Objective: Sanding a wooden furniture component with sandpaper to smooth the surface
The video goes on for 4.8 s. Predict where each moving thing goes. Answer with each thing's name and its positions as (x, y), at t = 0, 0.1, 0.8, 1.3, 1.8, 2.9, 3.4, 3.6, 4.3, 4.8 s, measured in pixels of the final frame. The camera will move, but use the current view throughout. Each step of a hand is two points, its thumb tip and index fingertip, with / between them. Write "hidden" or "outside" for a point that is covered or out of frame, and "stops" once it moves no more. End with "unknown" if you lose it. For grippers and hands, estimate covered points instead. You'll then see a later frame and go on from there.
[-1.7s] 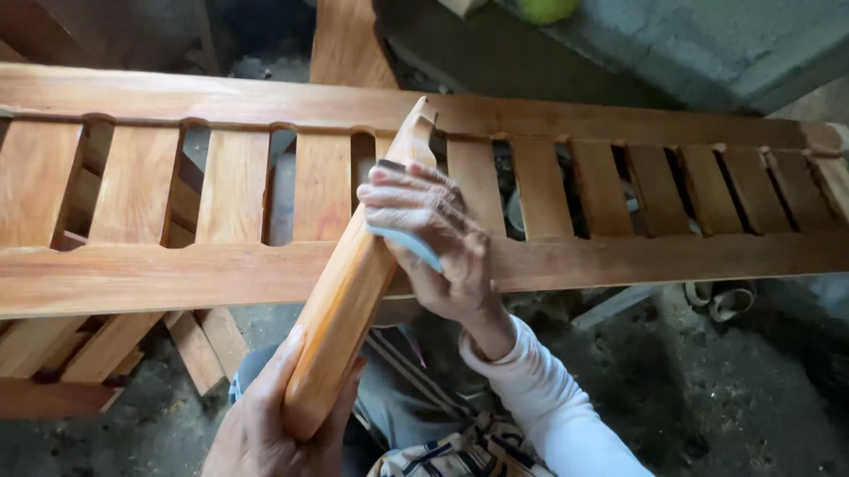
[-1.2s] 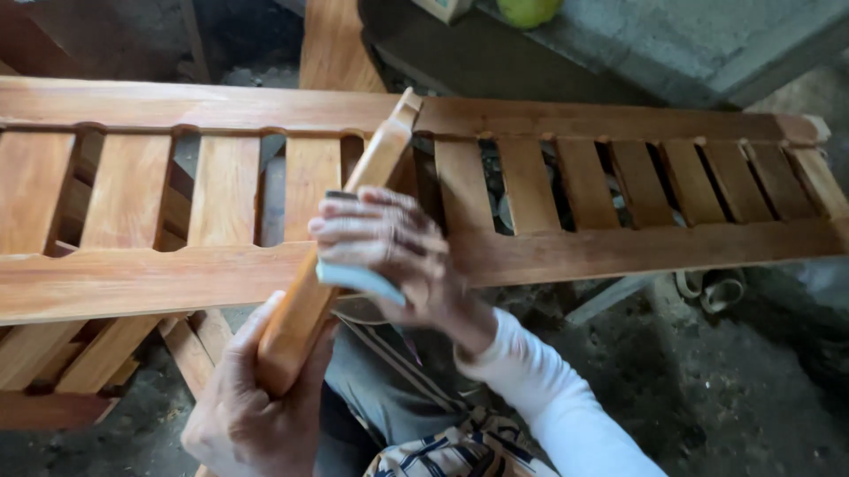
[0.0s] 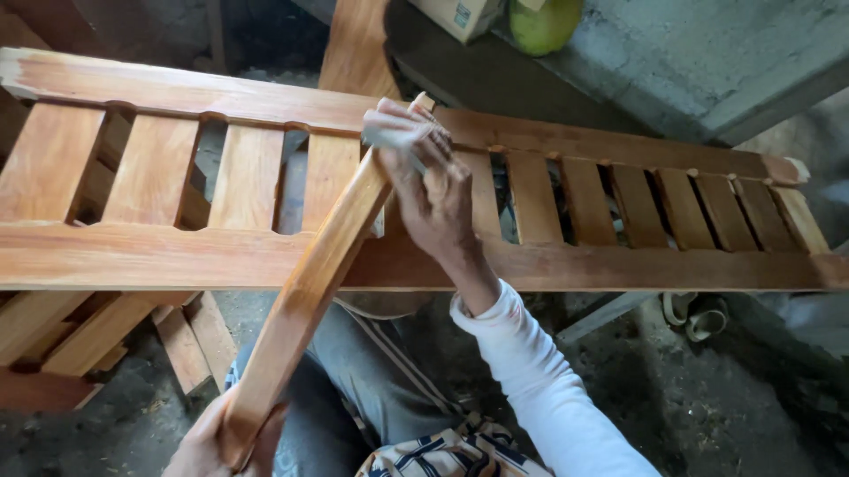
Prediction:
folded blue-gray sandpaper: (402, 140) (382, 183) (313, 269) (321, 300) (313, 336) (437, 91) (355, 167) (319, 220) (398, 132) (371, 145)
left hand: (280, 419)/(256, 389) (284, 410)/(261, 379) (291, 414)/(261, 380) (292, 409)/(240, 389) (296, 410)/(242, 389) (248, 421)/(236, 398) unknown
right hand: (382, 167)/(380, 146) (364, 209)/(367, 191) (298, 285)/(284, 263) (299, 322)/(280, 295) (297, 330)/(269, 316) (432, 105)/(418, 79) (356, 222)/(320, 206) (325, 263)/(298, 252) (401, 185)/(368, 158) (378, 205)/(349, 180)

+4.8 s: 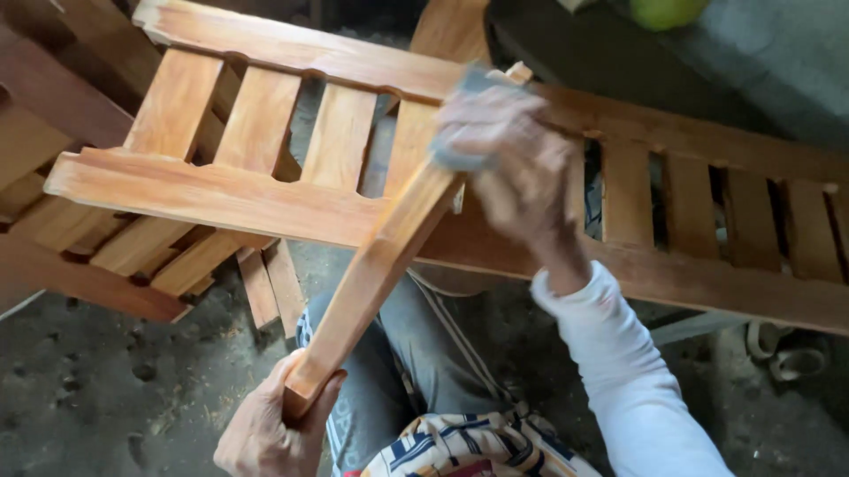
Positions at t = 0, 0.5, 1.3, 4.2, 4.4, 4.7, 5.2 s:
shaped wooden board: (391, 249) (395, 260) (407, 247) (448, 233) (454, 234) stops
folded blue-gray sandpaper: (472, 119) (392, 237) (383, 269) (558, 190) (564, 218) (576, 207) (567, 166)
left hand: (337, 378)/(303, 354) (344, 372)/(299, 354) (350, 367)/(311, 343) (424, 339)/(400, 306) (433, 347)/(411, 306) (432, 344)/(410, 302) (430, 332)/(406, 291)
right hand: (467, 182)/(444, 151) (395, 293)/(375, 273) (377, 326)/(353, 307) (547, 233)/(543, 213) (555, 261)/(541, 239) (563, 237)/(553, 222) (552, 206)/(536, 189)

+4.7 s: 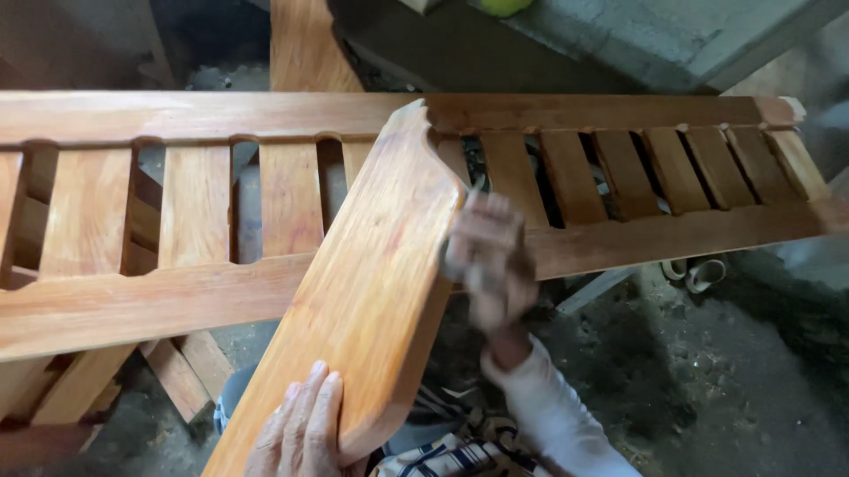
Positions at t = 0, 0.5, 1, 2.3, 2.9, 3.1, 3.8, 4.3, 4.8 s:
shaped wooden board: (367, 289) (361, 288) (368, 289) (358, 301) (366, 304) (349, 303) (249, 324) (254, 331) (239, 336)
folded blue-gray sandpaper: (462, 241) (440, 203) (468, 228) (467, 304) (558, 207) (417, 228) (209, 346) (227, 320) (252, 225)
left hand: (365, 416)/(330, 379) (360, 404)/(319, 373) (365, 405)/(333, 375) (381, 409)/(390, 374) (364, 407)/(343, 362) (338, 392)/(305, 353) (265, 370)/(194, 362) (244, 438)/(183, 449) (231, 444)/(162, 454)
right hand: (457, 276)/(444, 263) (437, 248)/(416, 235) (494, 270)/(479, 260) (480, 358)/(453, 341) (557, 221)/(546, 191) (442, 291)/(442, 260) (206, 375)/(185, 379) (231, 353)/(234, 357) (279, 258)/(250, 238)

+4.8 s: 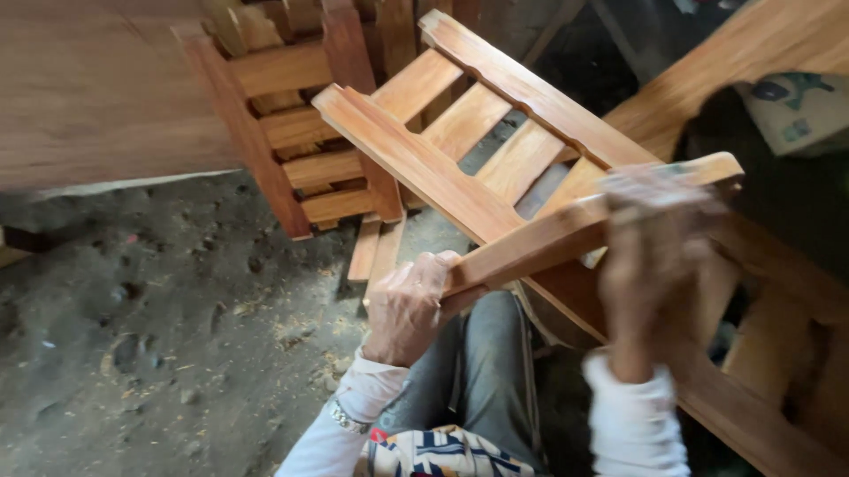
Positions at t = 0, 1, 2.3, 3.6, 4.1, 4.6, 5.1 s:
shaped wooden board: (557, 238) (580, 230) (565, 234) (548, 197) (549, 216) (558, 293) (555, 290)
folded blue-gray sandpaper: (643, 188) (720, 168) (587, 228) (674, 88) (654, 97) (651, 191) (622, 223)
left hand: (482, 290)/(455, 257) (492, 290)/(461, 262) (494, 291)/(465, 261) (449, 262)/(419, 238) (442, 257)/(418, 241) (457, 302)/(441, 295) (461, 299)/(452, 304)
right hand: (628, 219)/(635, 194) (690, 186)/(685, 164) (573, 240)/(569, 233) (674, 99)/(670, 78) (651, 107)/(657, 102) (650, 185)/(651, 185) (607, 234)/(613, 222)

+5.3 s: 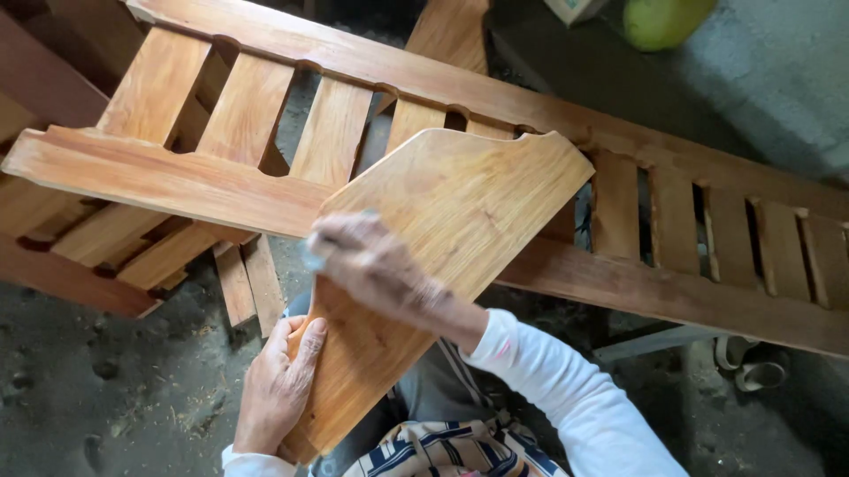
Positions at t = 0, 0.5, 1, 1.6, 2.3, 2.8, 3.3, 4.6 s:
folded blue-gray sandpaper: (325, 245) (432, 152) (382, 160) (355, 195) (377, 310) (320, 302) (296, 301) (400, 184)
left hand: (318, 328)/(316, 326) (282, 382)/(281, 361) (281, 380)/(286, 359) (275, 375)/(281, 357) (270, 376)/(282, 358) (269, 374)/(283, 356) (244, 380)/(268, 353) (256, 373)/(265, 358)
right hand: (330, 246)/(317, 236) (420, 163)/(417, 158) (380, 182)/(370, 165) (356, 220)/(332, 201) (380, 341)/(356, 323) (329, 319)/(306, 307) (311, 314)/(282, 312) (400, 204)/(389, 191)

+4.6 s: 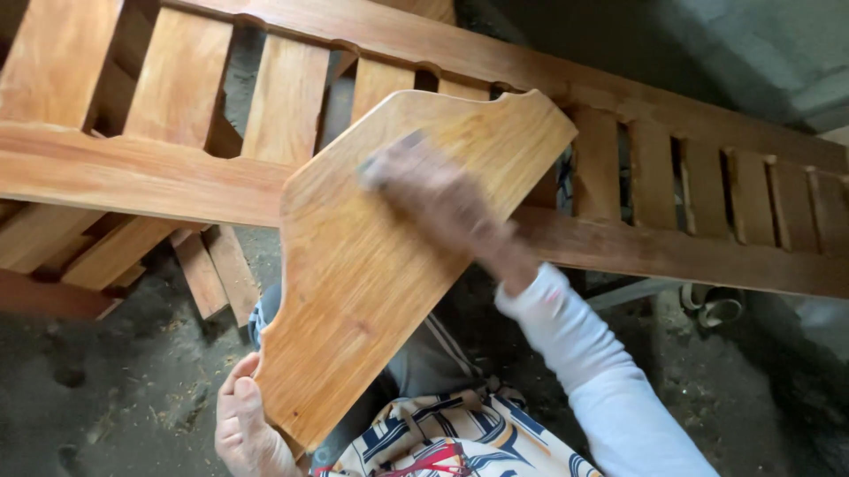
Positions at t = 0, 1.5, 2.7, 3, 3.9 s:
shaped wooden board: (387, 241) (402, 224) (374, 253) (363, 259) (362, 256)
folded blue-gray sandpaper: (385, 166) (285, 365) (271, 319) (284, 384) (278, 342)
left hand: (246, 382)/(253, 363) (206, 386)/(247, 335) (202, 400)/(257, 332) (196, 408)/(255, 335) (216, 402)/(262, 339)
right hand: (386, 188)/(373, 175) (303, 381)/(266, 380) (286, 345)/(262, 339) (297, 389)/(264, 394) (296, 357)/(259, 362)

